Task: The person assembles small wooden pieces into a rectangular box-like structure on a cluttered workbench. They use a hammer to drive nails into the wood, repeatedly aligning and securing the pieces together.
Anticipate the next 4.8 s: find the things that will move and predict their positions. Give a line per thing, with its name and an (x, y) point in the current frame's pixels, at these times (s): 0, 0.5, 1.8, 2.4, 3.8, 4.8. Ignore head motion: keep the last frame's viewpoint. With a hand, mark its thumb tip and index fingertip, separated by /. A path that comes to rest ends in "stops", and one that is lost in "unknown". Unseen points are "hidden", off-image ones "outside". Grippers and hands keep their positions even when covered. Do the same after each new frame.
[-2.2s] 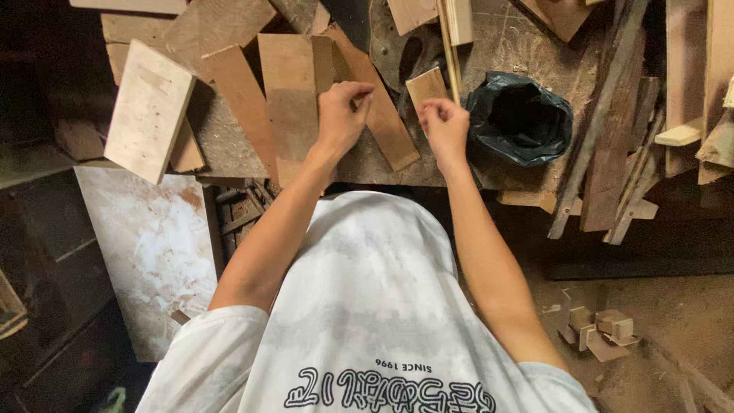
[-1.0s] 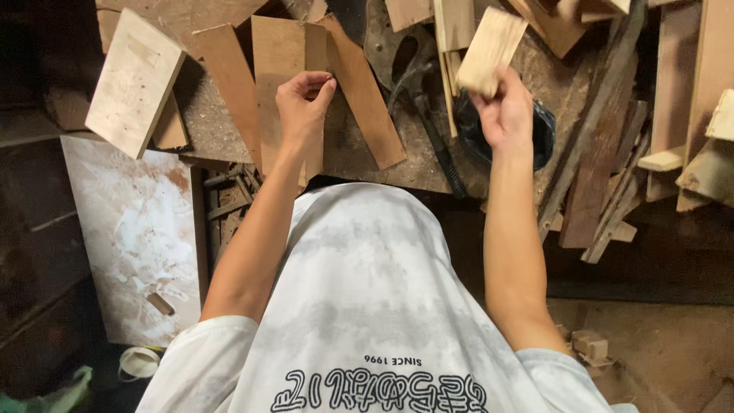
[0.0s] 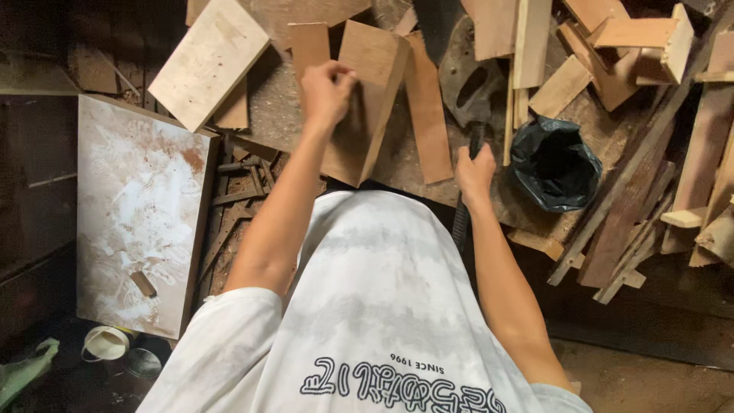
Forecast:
black claw hammer: (471, 166) (413, 120) (404, 85) (398, 87) (393, 58) (572, 221)
wide brown board with attached side panel: (365, 103) (374, 112) (371, 74) (361, 80) (350, 66) (351, 83)
narrow orange-brown plank: (311, 69) (324, 92) (323, 114) (250, 23) (238, 15) (238, 15)
left hand: (353, 77)/(347, 74) (363, 67)/(359, 61) (331, 98)/(331, 97) outside outside (519, 162)/(528, 155)
right hand: (463, 151)/(468, 152) (387, 104)/(415, 104) (390, 68)/(415, 81) (382, 69)/(406, 83) (383, 60)/(391, 73) (537, 197)/(536, 195)

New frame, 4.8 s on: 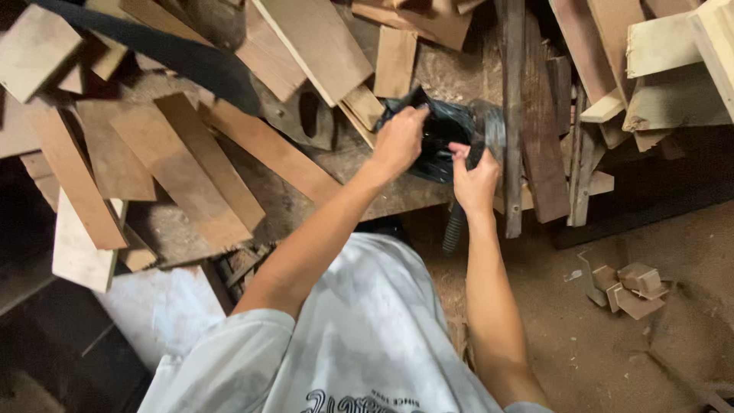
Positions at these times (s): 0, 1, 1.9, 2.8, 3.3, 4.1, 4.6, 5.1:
black claw hammer: (470, 170) (488, 169) (484, 163) (384, 132) (314, 160) (263, 140) (259, 138) (248, 139)
wide brown board with attached side panel: (183, 172) (183, 172) (183, 172) (183, 172) (183, 172) (184, 139) (189, 138) (195, 137)
small metal nail: hidden hidden (448, 133) (332, 118) (158, 89) (159, 82) (163, 82) (169, 81)
left hand: (421, 125)/(427, 112) (439, 147)/(442, 144) (447, 128)/(446, 126) (309, 115)/(317, 107) (156, 93)/(155, 90) (163, 86)/(155, 81) (167, 86)/(158, 80) (172, 87)/(163, 79)
right hand: (461, 149)/(461, 146) (478, 152)/(480, 136) (474, 144)/(473, 135) (361, 117)/(370, 120) (292, 148)/(300, 152) (245, 137)/(251, 139) (241, 138)/(249, 140) (225, 139)/(241, 141)

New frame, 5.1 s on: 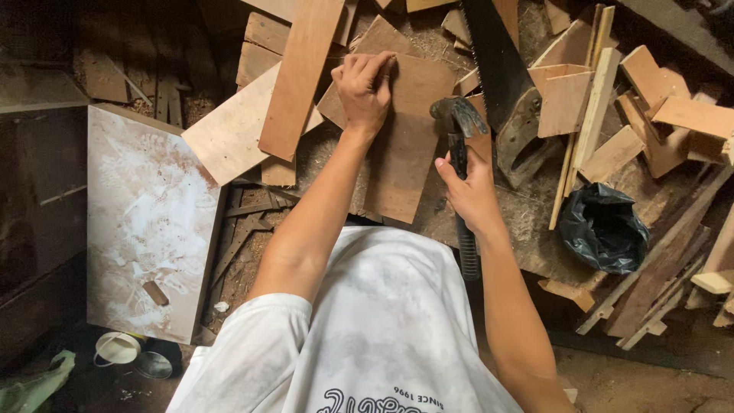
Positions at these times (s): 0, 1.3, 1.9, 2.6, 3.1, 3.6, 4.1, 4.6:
black claw hammer: (461, 174) (461, 163) (443, 109) (452, 126) (440, 133) (452, 126) (450, 128) (470, 128)
wide brown board with attached side panel: (409, 139) (410, 140) (393, 142) (399, 135) (386, 128) stops
right hand: (437, 159)/(447, 168) (442, 151)/(447, 147) (420, 101)/(434, 95) (427, 105)/(449, 117) (419, 108)/(440, 119) (423, 109)/(447, 114) (422, 109)/(445, 116) (457, 98)/(464, 101)

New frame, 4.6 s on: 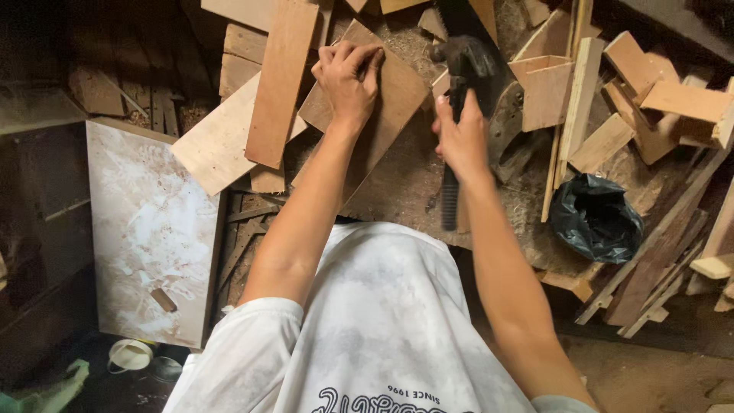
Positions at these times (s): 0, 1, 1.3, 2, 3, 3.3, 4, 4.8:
black claw hammer: (456, 120) (413, 77) (422, 74) (452, 106) (416, 58) (422, 55) (398, 51) (422, 71)
wide brown board with attached side panel: (369, 126) (360, 126) (361, 125) (366, 130) (360, 135) (349, 135) (340, 141) (345, 134)
small metal nail: (381, 50) (380, 45) (381, 47) hidden (383, 54) (385, 52) (366, 57) (368, 57)
left hand: (381, 53)/(377, 48) (380, 52)/(375, 43) (384, 52)/(376, 49) (412, 127)/(374, 63) (402, 129)/(365, 61) (366, 73)/(358, 65) (366, 64)/(357, 55) (368, 62)/(366, 57)
right hand: (442, 91)/(450, 93) (392, 74)/(410, 61) (399, 74)/(414, 61) (431, 83)/(443, 87) (385, 54)/(405, 45) (388, 49)/(408, 43) (370, 50)/(382, 44) (394, 63)/(407, 68)

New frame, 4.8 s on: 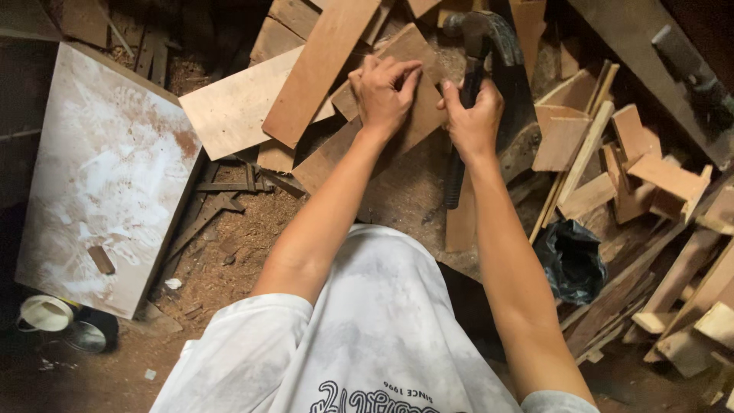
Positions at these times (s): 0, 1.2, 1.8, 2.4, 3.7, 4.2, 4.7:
black claw hammer: (470, 98) (454, 116) (466, 124) (453, 111) (451, 112) (451, 113) (457, 108)
left hand: (419, 72)/(418, 66) (417, 72)/(413, 67) (422, 77)/(416, 60) (417, 71)/(415, 65) (441, 117)/(411, 62) (440, 115)/(414, 60) (434, 119)/(412, 59)
right hand: (447, 82)/(457, 90) (434, 104)/(448, 110) (450, 99)/(458, 102) (434, 97)/(447, 98) (435, 103)/(450, 97) (434, 108)/(448, 104) (440, 102)/(454, 95)

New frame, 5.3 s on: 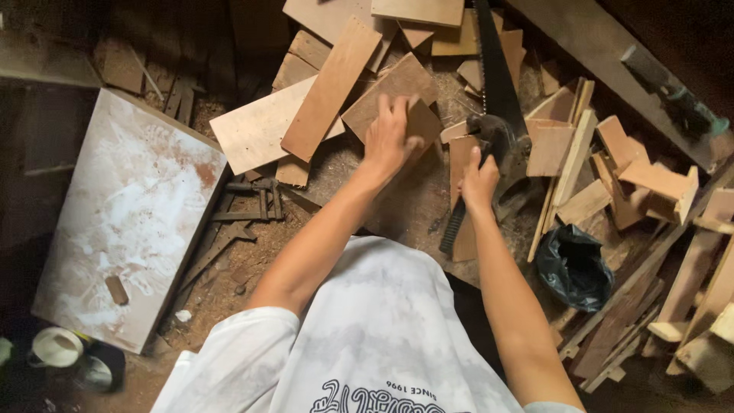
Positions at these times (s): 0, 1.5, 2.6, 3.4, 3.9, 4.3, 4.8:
wide brown board with attached side panel: (387, 158) (436, 166) (431, 165) (408, 166) (408, 164) (409, 161) (409, 158)
narrow orange-brown plank: (330, 88) (334, 81) (393, 144) (393, 151) (394, 153) (391, 150) (381, 153)
left hand: (422, 143)/(412, 96) (359, 74)/(318, 34) (402, 134)/(394, 85) (406, 119)/(395, 101) (405, 121)/(403, 113) (406, 119)/(404, 111) (407, 115)/(407, 107)
right hand: (475, 148)/(473, 165) (452, 163)/(458, 145) (447, 161)/(456, 157) (422, 156)/(435, 160) (419, 148)/(432, 155) (421, 149)/(431, 161) (425, 146)/(429, 148)

